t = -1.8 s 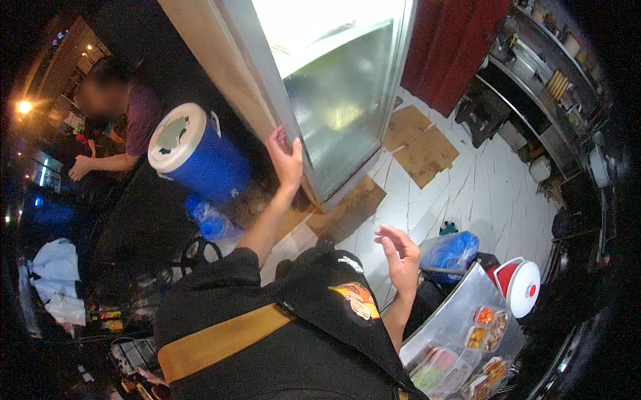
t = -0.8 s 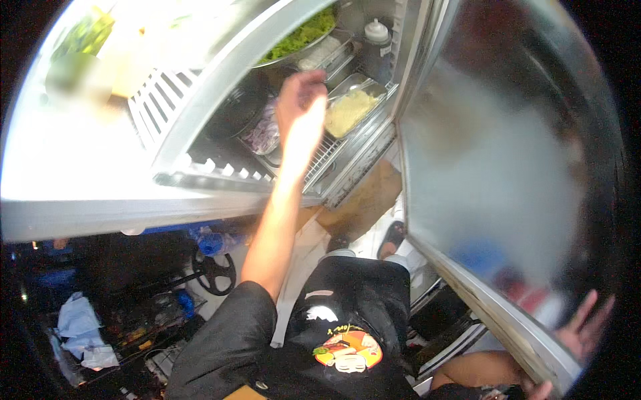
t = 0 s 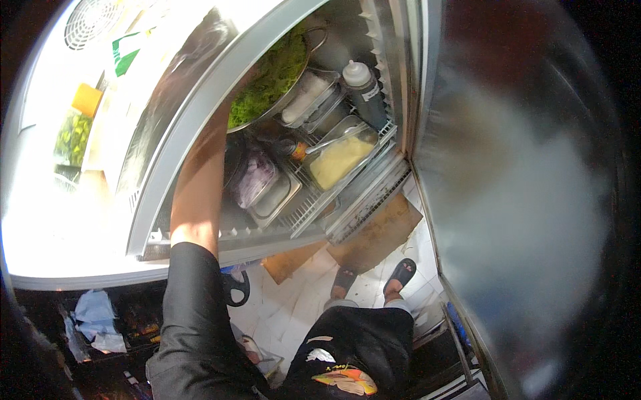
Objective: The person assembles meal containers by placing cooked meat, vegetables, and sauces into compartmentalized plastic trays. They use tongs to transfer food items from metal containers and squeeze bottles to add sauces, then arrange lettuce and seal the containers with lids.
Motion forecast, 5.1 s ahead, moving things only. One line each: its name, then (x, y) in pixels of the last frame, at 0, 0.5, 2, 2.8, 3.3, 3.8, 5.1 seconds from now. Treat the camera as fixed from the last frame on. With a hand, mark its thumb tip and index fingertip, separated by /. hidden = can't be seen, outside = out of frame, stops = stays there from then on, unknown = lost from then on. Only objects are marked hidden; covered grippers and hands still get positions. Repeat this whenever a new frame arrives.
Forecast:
glass refrigerator door: (521, 190) (511, 196) (511, 211) outside outside outside hidden
green lettuce leaf: hidden hidden hidden (349, 360) (343, 269) (412, 378) outside
left hand: (269, 66)/(269, 56) (255, 65)/(253, 60) (226, 44)/(230, 44) (280, 385)/(286, 378) (304, 316)/(310, 306) outside/(416, 395) outside

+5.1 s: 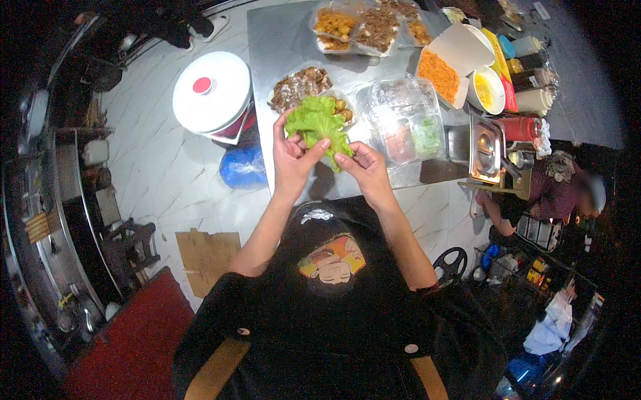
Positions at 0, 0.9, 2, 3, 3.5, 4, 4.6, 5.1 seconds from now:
green lettuce leaf: (319, 125) (348, 162) (329, 113) (332, 118) stops
clear plastic tray lid: (399, 120) (399, 120) (399, 120) (399, 120) (382, 116) (319, 96) (308, 107) (307, 114)
left hand: (327, 142)/(297, 109) (335, 167)/(333, 128) (323, 109)/(325, 94) (315, 124)/(317, 107) (342, 106)/(336, 96) (286, 151)/(295, 138) (289, 132)/(272, 118) (281, 142)/(266, 125)
right hand: (337, 156)/(335, 154) (348, 150)/(342, 145) (343, 186)/(339, 174) (350, 163)/(350, 150) (425, 146)/(421, 140) (360, 85)/(348, 84) (349, 100)/(345, 85) (349, 116)/(343, 99)

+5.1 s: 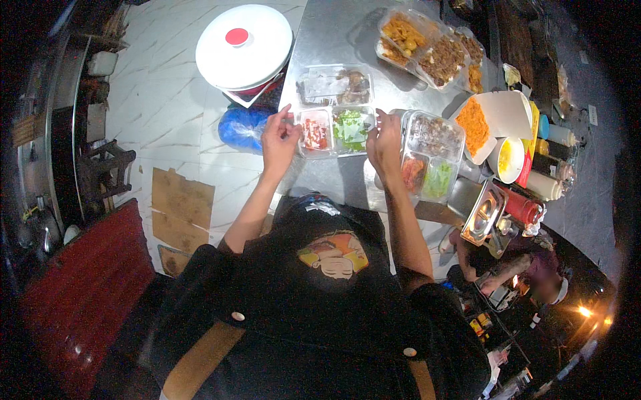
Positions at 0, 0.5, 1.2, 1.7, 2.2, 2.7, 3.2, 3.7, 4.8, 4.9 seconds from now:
clear plastic tray lid: (335, 111) (297, 182) (242, 175) (295, 148) (316, 203) (297, 256) (312, 166) (339, 176) (236, 139) (235, 139)
shaker jar with blue lid: (552, 129) (552, 129) (552, 129) (552, 129) (537, 118) (548, 118) (485, 179) (340, 188) (402, 139) (397, 140)
left hand: (298, 127)/(290, 105) (240, 145)/(236, 139) (175, 150)/(169, 142) (230, 147)/(221, 140) (239, 230)/(229, 230) (234, 288)/(225, 288) (233, 163)/(228, 167) (299, 150)/(286, 148) (193, 133)/(191, 136) (192, 134)/(190, 137)
right hand: (376, 129)/(377, 110) (334, 217)/(332, 203) (583, 188)/(584, 186) (547, 201)/(549, 194) (538, 126)/(544, 108) (545, 124)/(560, 105) (474, 202)/(494, 147) (322, 208)/(362, 167) (380, 157)/(402, 125) (380, 156)/(403, 124)

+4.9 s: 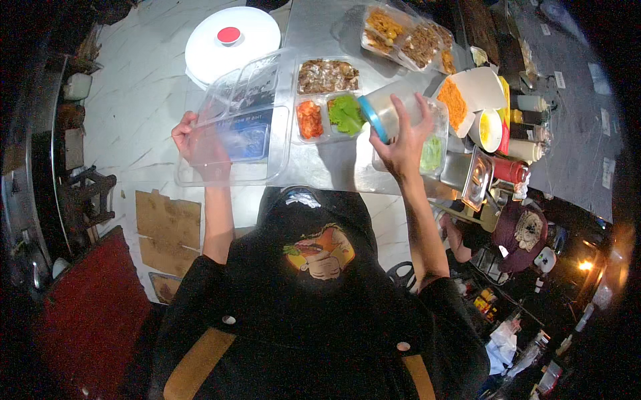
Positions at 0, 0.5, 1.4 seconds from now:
shaker jar with blue lid: (393, 111) (368, 53) (363, 116)
right hand: (378, 130)/(396, 95) (354, 72)/(372, 38) (361, 126)/(386, 98)

